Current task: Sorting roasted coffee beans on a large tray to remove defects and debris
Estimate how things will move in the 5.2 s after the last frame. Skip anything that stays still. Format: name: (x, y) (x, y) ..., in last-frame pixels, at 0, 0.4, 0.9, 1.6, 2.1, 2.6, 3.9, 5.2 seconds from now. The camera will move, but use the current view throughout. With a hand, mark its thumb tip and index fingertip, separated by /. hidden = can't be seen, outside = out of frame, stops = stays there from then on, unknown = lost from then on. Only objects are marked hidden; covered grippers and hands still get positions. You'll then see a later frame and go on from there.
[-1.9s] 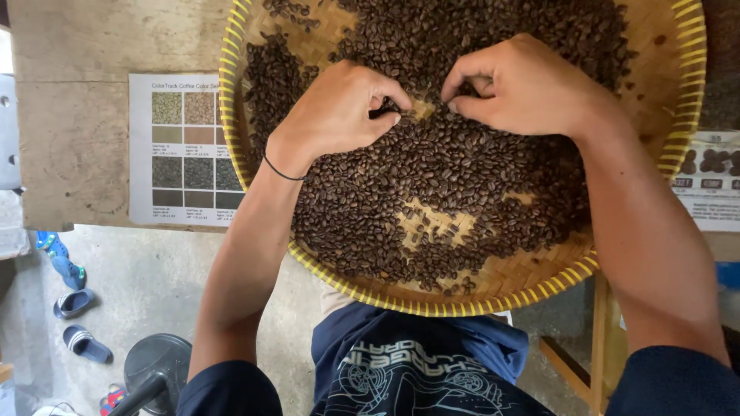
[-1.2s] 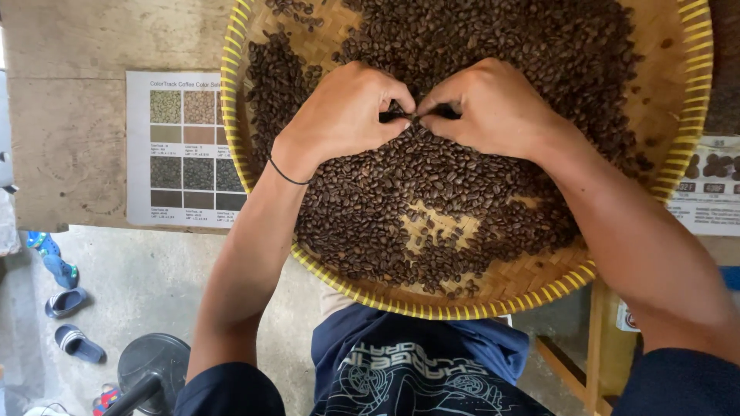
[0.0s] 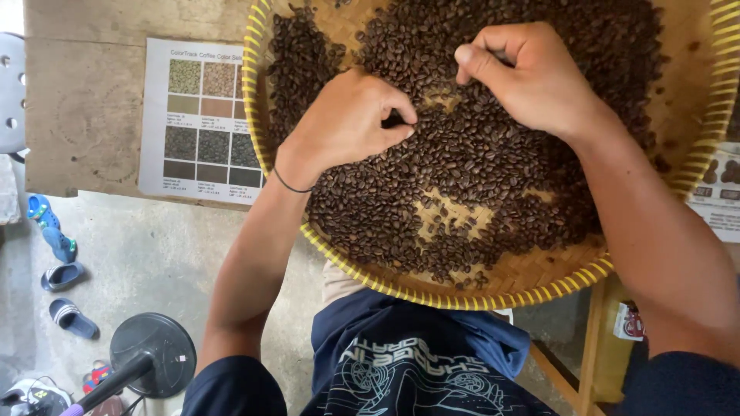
pile of roasted coffee beans: (460, 139) (460, 139) (460, 139) (460, 139) (460, 139) (460, 139) (475, 99) (463, 110)
small handful of defective coffee beans: hidden hidden hidden hidden (459, 51) (539, 43) hidden hidden
left hand: (413, 126)/(414, 125) (361, 47)/(353, 81) (351, 48)/(362, 41) (363, 51)/(382, 65) (434, 5)/(478, 15) outside (560, 118)/(568, 40) (469, 74)/(446, 5)
right hand: (459, 54)/(464, 85) (414, 134)/(399, 127) (413, 126)/(404, 130) (397, 138)/(388, 136) (487, 15)/(459, 22) outside outside (451, 97)/(480, 18)

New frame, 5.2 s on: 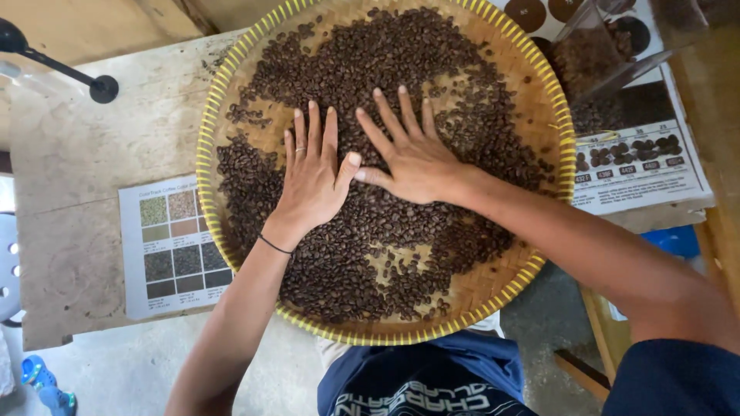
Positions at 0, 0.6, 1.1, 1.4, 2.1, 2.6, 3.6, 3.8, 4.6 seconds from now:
left hand: (359, 153)/(332, 110) (356, 151)/(336, 111) (384, 148)/(385, 119) (419, 135)/(424, 110) (415, 132)/(416, 107) (411, 129)/(420, 110) (412, 132)/(425, 131) (406, 134)/(424, 132) (405, 137)/(425, 138)
right hand: (351, 172)/(358, 113) (365, 205)/(354, 166) (428, 176)/(390, 180) (466, 80)/(458, 79) (456, 83)/(466, 83) (457, 85)/(467, 78) (475, 184)/(460, 165) (460, 162)/(454, 156) (489, 161)/(480, 143)

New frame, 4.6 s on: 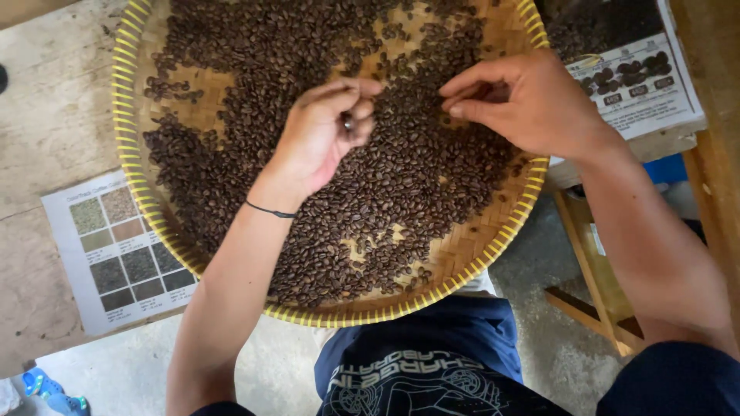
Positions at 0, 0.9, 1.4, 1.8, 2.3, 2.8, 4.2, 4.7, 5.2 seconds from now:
left hand: (355, 96)/(378, 94) (326, 79)/(320, 108) (225, 50)/(229, 60) (258, 82)/(249, 83) (218, 61)/(220, 64) (221, 51)/(221, 42) (264, 23)/(268, 13) (267, 26)/(271, 6) (272, 32)/(282, 29)
right hand: (454, 113)/(442, 93) (393, 121)/(378, 69) (331, 192)/(294, 169) (319, 23)/(309, 11) (261, 105)/(239, 67) (309, 116)/(299, 114) (316, 25)/(304, 13) (315, 8)/outside (311, 19)/(303, 2)

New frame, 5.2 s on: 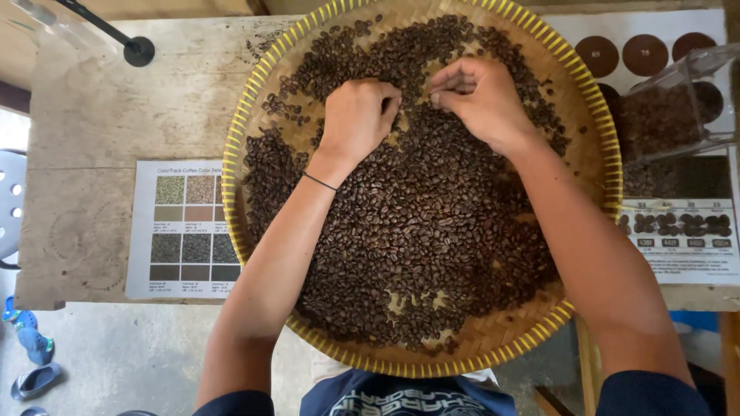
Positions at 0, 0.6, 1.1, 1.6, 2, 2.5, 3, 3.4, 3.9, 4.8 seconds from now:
left hand: (392, 97)/(400, 96) (375, 105)/(389, 104) (376, 95)/(393, 91) (323, 77)/(332, 74) (369, 79)/(369, 62) (378, 90)/(380, 102) (362, 79)/(396, 98) (339, 71)/(354, 95) (339, 98)/(349, 93) (355, 107)/(360, 106)
right hand: (431, 100)/(430, 86) (442, 95)/(437, 88) (418, 114)/(405, 112) (400, 95)/(392, 89) (413, 110)/(406, 107) (424, 95)/(420, 84) (395, 108)/(385, 91) (388, 106)/(377, 95) (408, 107)/(410, 109) (405, 111)/(405, 107)

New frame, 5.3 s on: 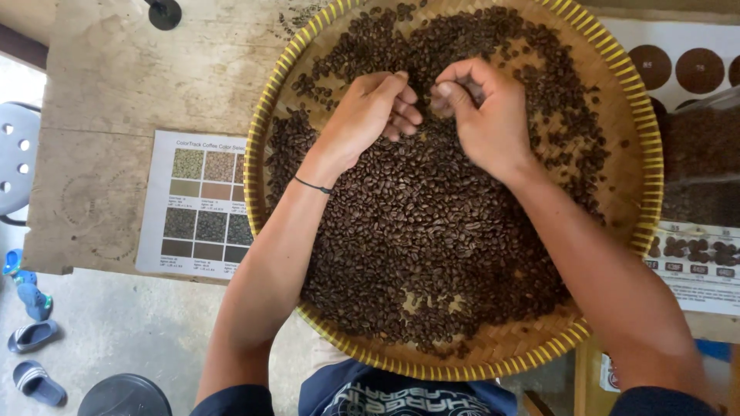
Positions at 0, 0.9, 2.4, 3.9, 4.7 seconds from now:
pile of roasted coffee beans: (430, 196) (430, 196) (430, 196) (422, 200) (421, 215)
left hand: (405, 75)/(417, 105) (373, 89)/(382, 84) (431, 107)/(432, 111) (322, 138)/(316, 129) (358, 205)/(352, 189)
right hand: (442, 85)/(437, 85) (433, 127)/(430, 120) (448, 90)/(452, 89) (356, 86)/(347, 41) (393, 223)/(379, 192)

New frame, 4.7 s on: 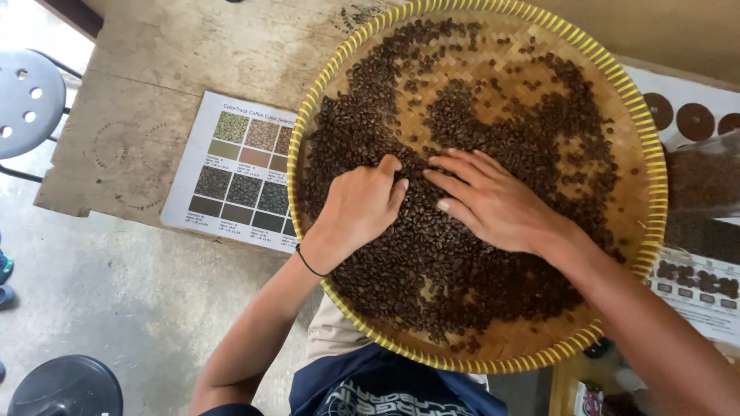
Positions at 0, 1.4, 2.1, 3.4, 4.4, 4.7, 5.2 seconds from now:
left hand: (402, 185)/(396, 171) (363, 108)/(359, 101) (410, 177)/(409, 172) (445, 126)/(446, 132) (471, 154)/(479, 158) (476, 165)/(483, 160) (479, 158)/(470, 166)
right hand: (440, 201)/(427, 173) (382, 116)/(362, 82) (486, 184)/(476, 178) (509, 134)/(499, 126) (493, 162)/(485, 154) (501, 157)/(492, 154) (490, 165)/(488, 154)

